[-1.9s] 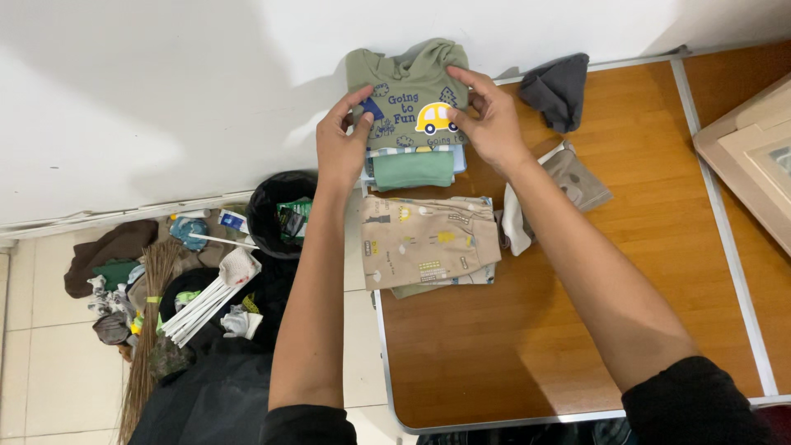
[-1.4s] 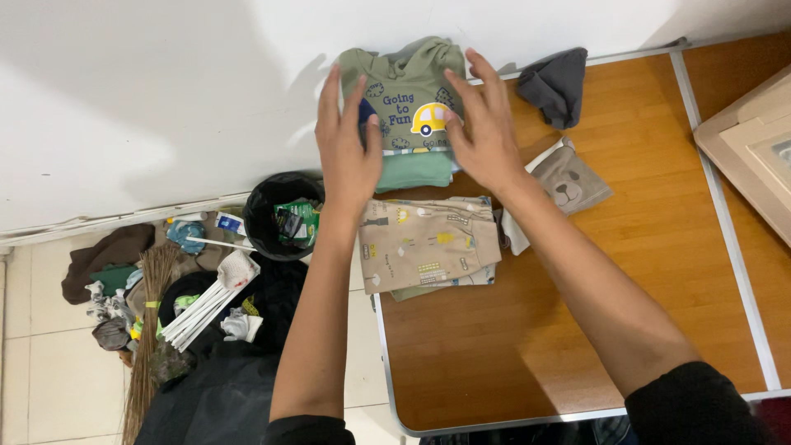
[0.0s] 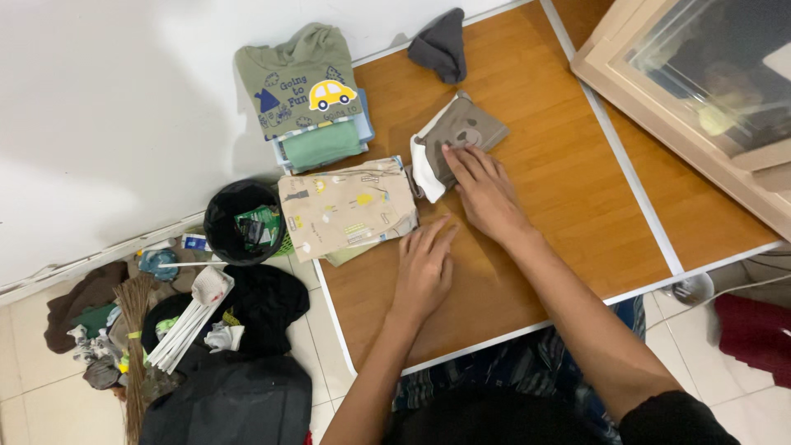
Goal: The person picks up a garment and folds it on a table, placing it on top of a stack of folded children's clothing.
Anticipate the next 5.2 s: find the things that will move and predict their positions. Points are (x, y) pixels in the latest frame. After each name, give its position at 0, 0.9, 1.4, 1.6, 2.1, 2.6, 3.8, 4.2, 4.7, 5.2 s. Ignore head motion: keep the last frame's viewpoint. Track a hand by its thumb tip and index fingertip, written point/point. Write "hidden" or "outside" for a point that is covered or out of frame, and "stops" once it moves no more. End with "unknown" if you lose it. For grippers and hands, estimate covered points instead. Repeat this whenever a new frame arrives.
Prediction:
white and brown baby T-shirt: (457, 142) (536, 241) (556, 260) (552, 260) (547, 265) (548, 263) (547, 236) (552, 233) (556, 242) (543, 244)
left hand: (446, 255)/(454, 227) (513, 264)/(497, 213) (492, 236)/(487, 238) (486, 235)/(486, 221) (521, 261)/(509, 250) (522, 258)/(512, 243) (414, 259)/(432, 246) (495, 235)/(498, 202) (476, 245)/(483, 225) (464, 207)/(449, 186)
right hand: (460, 188)/(448, 149) (576, 214)/(564, 219) (601, 238)/(606, 211) (587, 250)/(585, 223) (591, 244)/(597, 236) (592, 249)/(585, 242) (625, 255)/(628, 238) (521, 251)/(531, 219) (532, 262)/(538, 233) (477, 262)/(486, 221)

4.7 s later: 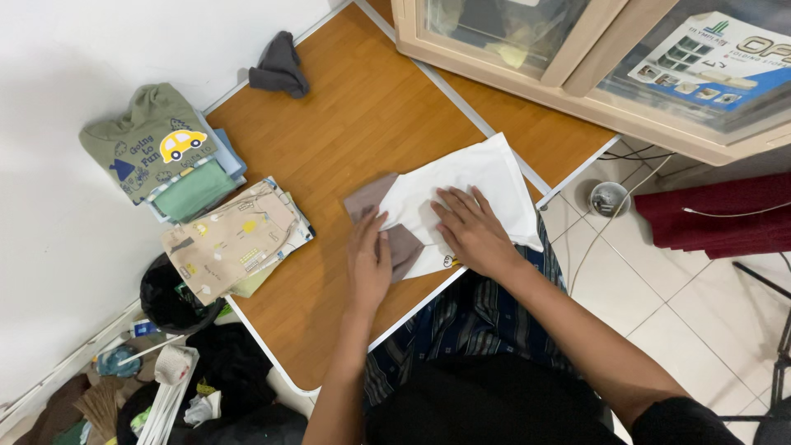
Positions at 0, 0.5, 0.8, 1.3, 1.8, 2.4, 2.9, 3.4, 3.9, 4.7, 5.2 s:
white and brown baby T-shirt: (445, 204) (442, 210) (443, 209) (441, 208) (440, 206) (430, 197) (418, 178) (417, 179) (417, 180) (420, 195) (421, 196)
left hand: (384, 234)/(385, 214) (369, 204)/(352, 190) (374, 204)/(373, 184) (352, 195)/(359, 172) (390, 209)/(386, 186) (387, 209)/(377, 177) (373, 193)/(362, 162) (365, 234)/(352, 207) (360, 234)/(351, 219) (372, 297)/(378, 275) (393, 240)/(391, 214)
right hand: (439, 229)/(435, 202) (393, 249)/(386, 209) (393, 249)/(387, 209) (392, 247)/(386, 208) (400, 237)/(393, 201) (458, 184)/(460, 145) (441, 166)/(441, 131) (461, 216)/(457, 195) (506, 205)/(502, 196) (525, 227)/(513, 219) (435, 226)/(429, 198)

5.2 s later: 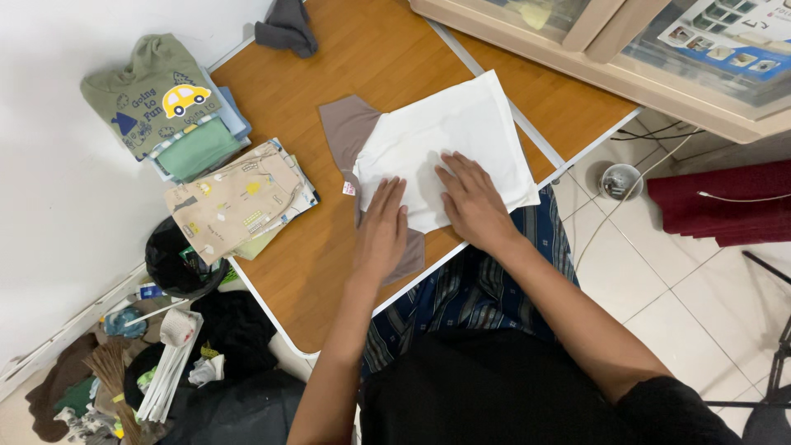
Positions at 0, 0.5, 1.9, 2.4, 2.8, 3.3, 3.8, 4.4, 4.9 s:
white and brown baby T-shirt: (433, 164) (429, 170) (428, 171) (432, 167) (431, 170) (430, 171) (430, 173) (436, 186) (437, 186)
left hand: (402, 208)/(401, 182) (387, 207)/(356, 174) (321, 154)/(318, 140) (381, 171)/(369, 151) (365, 152)/(343, 126) (360, 144)/(353, 123) (378, 148)/(355, 115) (389, 178)/(368, 146) (391, 170)/(372, 135)
right hand: (445, 196)/(440, 167) (429, 205)/(436, 160) (389, 264)/(373, 234) (392, 265)/(381, 239) (387, 264)/(374, 231) (444, 175)/(435, 153) (453, 158)/(462, 116) (461, 172)/(470, 130) (408, 187)/(403, 149)

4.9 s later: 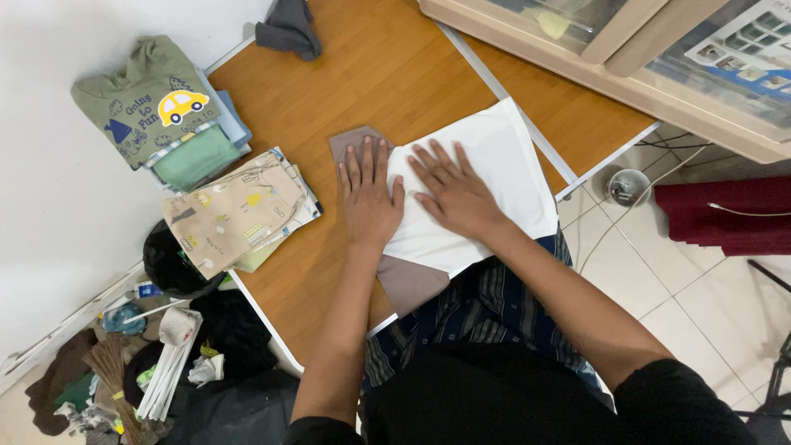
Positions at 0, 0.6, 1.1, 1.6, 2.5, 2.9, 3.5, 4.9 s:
left hand: (398, 179)/(379, 142) (399, 177)/(371, 141) (399, 177)/(373, 143) (390, 171)/(379, 143) (329, 159)/(330, 138) (348, 159)/(333, 155) (343, 161)/(337, 159) (354, 202)/(348, 198)
right hand: (416, 198)/(412, 158) (477, 153)/(494, 107) (479, 159)/(496, 111) (484, 151)/(490, 115) (510, 127)/(502, 107) (509, 109)/(507, 99) (512, 112)/(511, 100) (535, 154)/(531, 146)

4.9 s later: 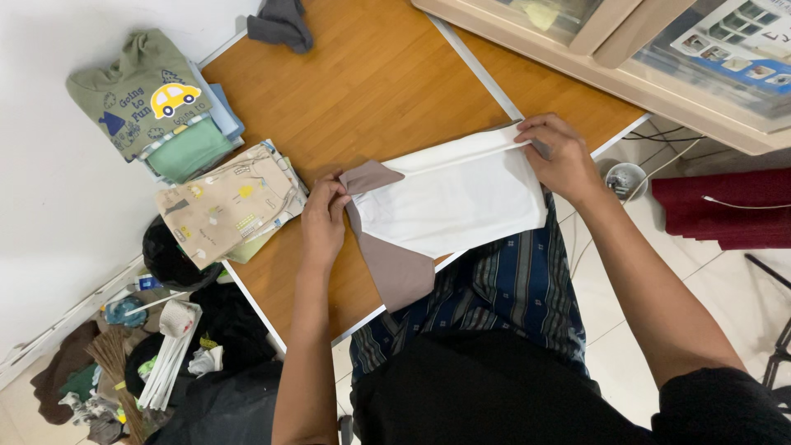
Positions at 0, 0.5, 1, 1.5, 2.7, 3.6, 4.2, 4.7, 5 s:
left hand: (345, 196)/(339, 193) (346, 198)/(342, 194) (346, 200)/(344, 199) (347, 203)/(344, 199) (347, 206)/(356, 192) (339, 204)/(352, 188) (336, 207)/(351, 188) (340, 210)/(352, 190) (342, 213)/(349, 191)
right hand: (524, 148)/(520, 139) (526, 150)/(521, 142) (455, 173)/(439, 165) (373, 191)/(357, 182) (403, 212)/(385, 201) (399, 234)/(377, 220) (380, 242)/(368, 225) (385, 237)/(368, 227) (413, 211)/(397, 197)

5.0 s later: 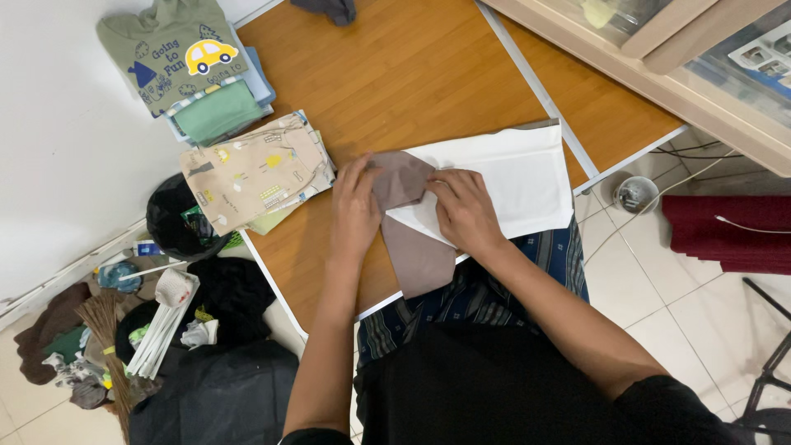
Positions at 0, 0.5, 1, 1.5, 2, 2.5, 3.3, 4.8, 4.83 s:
white and brown baby T-shirt: (468, 189) (468, 191) (468, 188) (466, 189) (464, 183) (460, 158) (463, 155) (459, 145) (459, 145)
left hand: (367, 194)/(378, 171) (405, 204)/(400, 171) (395, 186)/(397, 146) (414, 181)/(400, 142) (411, 180)/(399, 144) (403, 159)/(395, 126) (424, 274)/(413, 227) (380, 175)/(378, 174) (380, 174)/(378, 172)
right hand: (442, 199)/(428, 183) (422, 199)/(418, 191) (425, 184)/(420, 157) (489, 164)/(504, 121) (505, 160)/(517, 117) (499, 138)/(509, 98) (434, 242)/(434, 231) (551, 152)/(560, 135) (550, 151)/(559, 134)

